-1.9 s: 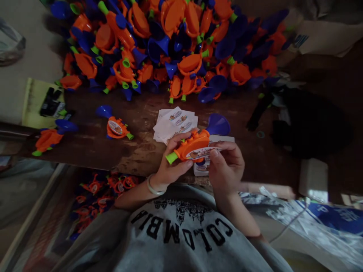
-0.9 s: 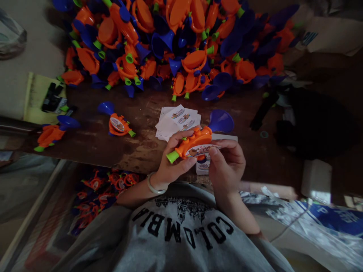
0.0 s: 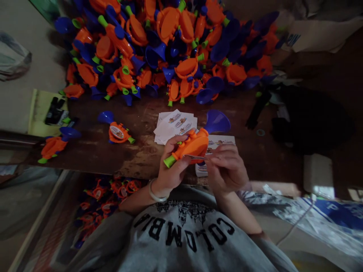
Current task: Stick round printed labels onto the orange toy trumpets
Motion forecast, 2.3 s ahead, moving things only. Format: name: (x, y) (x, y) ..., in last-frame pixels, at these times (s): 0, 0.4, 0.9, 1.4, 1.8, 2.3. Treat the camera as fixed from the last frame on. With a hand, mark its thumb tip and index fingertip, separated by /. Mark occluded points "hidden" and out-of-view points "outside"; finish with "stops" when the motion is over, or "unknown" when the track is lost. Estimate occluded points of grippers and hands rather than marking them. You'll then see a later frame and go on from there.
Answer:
orange toy trumpet with blue bell: (193, 145) (197, 150) (194, 149) (130, 132) (125, 134) (125, 134)
white sheet of printed labels: (179, 126) (179, 126) (179, 126) (179, 126) (173, 133) (169, 137)
oval printed label: (197, 157) (200, 158) (196, 155) (149, 141) (127, 134) (127, 134)
left hand: (191, 160)/(186, 140) (195, 172)/(189, 153) (192, 170)/(186, 151) (143, 143)/(143, 134) (149, 146)/(150, 132) (170, 141)/(172, 135)
right hand: (205, 157)/(209, 158) (207, 151)/(209, 151) (198, 148)/(232, 132) (195, 134)/(201, 118) (181, 133)/(183, 119) (192, 125)/(202, 107)

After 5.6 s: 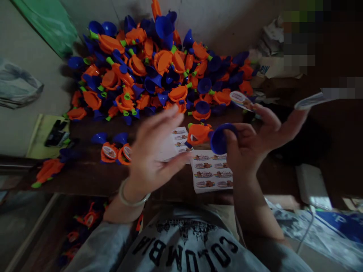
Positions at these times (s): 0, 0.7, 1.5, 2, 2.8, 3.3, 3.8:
orange toy trumpet with blue bell: (203, 135) (186, 152) (192, 152) (192, 153) (209, 146) (188, 149) (191, 153)
oval printed label: (243, 101) (199, 155) (197, 157) (197, 157) (207, 147) hidden hidden
oval printed label: (315, 99) (239, 122) (248, 126) (256, 122) (282, 127) (200, 156) (194, 157)
left hand: (195, 161)/(186, 123) (189, 167)/(179, 141) (193, 166)/(183, 141) (193, 166)/(186, 146) (194, 157)/(194, 147) (187, 164)/(179, 136) (186, 171)/(183, 139)
right hand: (222, 134)/(288, 108) (204, 151)/(239, 130) (203, 154)/(243, 136) (207, 152)/(248, 136) (217, 145)/(254, 129) (209, 153)/(214, 153) (202, 152)/(208, 152)

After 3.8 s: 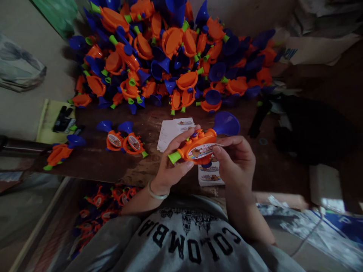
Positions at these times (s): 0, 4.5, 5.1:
orange toy trumpet with blue bell: (200, 147) hidden (135, 136)
white sheet of printed labels: (174, 130) (174, 130) (183, 132)
oval printed label: (202, 150) hidden (137, 136)
left hand: (194, 165)/(192, 130) (164, 126)/(158, 114) (181, 148)/(185, 139)

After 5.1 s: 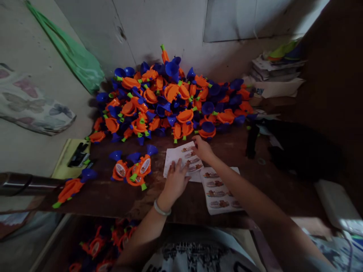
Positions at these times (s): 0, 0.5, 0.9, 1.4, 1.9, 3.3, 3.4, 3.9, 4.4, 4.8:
white sheet of printed labels: (186, 159) (195, 179) (201, 172) (196, 166) (199, 166) (195, 156) (196, 154) (192, 159) (189, 163) (190, 163)
oval printed label: hidden hidden hidden hidden hidden (217, 143) (222, 138) (212, 132) (233, 137) (227, 136)
left hand: (186, 174)/(188, 165) (194, 153)/(197, 145) (202, 156)/(204, 147) (198, 154)/(200, 144) (201, 155)/(202, 144) (193, 146)/(193, 138) (195, 144)/(192, 138) (196, 145)/(196, 138) (189, 142)/(190, 138) (193, 133)/(186, 116)
right hand: (190, 146)/(191, 140) (201, 159)/(199, 157) (204, 161)/(201, 160) (206, 161)/(198, 161) (207, 162)/(200, 160) (205, 168)/(205, 159) (206, 166)/(219, 150) (202, 159)/(216, 141) (214, 162)/(237, 145) (209, 163)/(230, 144)

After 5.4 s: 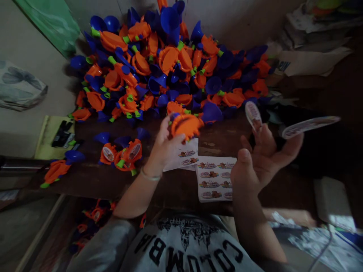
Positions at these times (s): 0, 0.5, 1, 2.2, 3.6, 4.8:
orange toy trumpet with blue bell: (187, 125) (203, 188) (187, 153) (190, 158) (187, 158) (193, 163)
oval printed label: (309, 125) (241, 106) (238, 125) (230, 124) hidden (194, 168)
oval printed label: (254, 116) (197, 122) (203, 160) (194, 163) hidden hidden
left hand: (185, 132)/(174, 111) (214, 191)/(213, 177) (185, 156)/(181, 137) (190, 169)/(182, 152) (195, 172)/(182, 141) (193, 176)/(188, 153)
right hand: (236, 150)/(297, 133) (196, 155)/(239, 126) (213, 157)/(250, 133) (205, 158)/(237, 133) unknown

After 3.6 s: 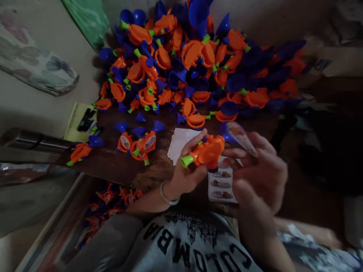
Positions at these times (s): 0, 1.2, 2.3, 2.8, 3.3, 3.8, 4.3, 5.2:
orange toy trumpet with blue bell: (209, 151) (221, 157) (157, 136) stops
white sheet of printed labels: (184, 142) (184, 142) (189, 147) (191, 157) (198, 149) (197, 153) (201, 150) (198, 148)
oval printed label: hidden (220, 163) (156, 135) stops
oval printed label: hidden hidden hidden hidden hidden hidden (214, 164) (229, 135)
left hand: (213, 167)/(203, 135) (212, 170)/(209, 147) (179, 152)/(179, 136) (197, 129)/(196, 125) (208, 135)/(209, 128) (205, 129)/(205, 126) (206, 129)/(206, 126) (204, 125)/(204, 123)

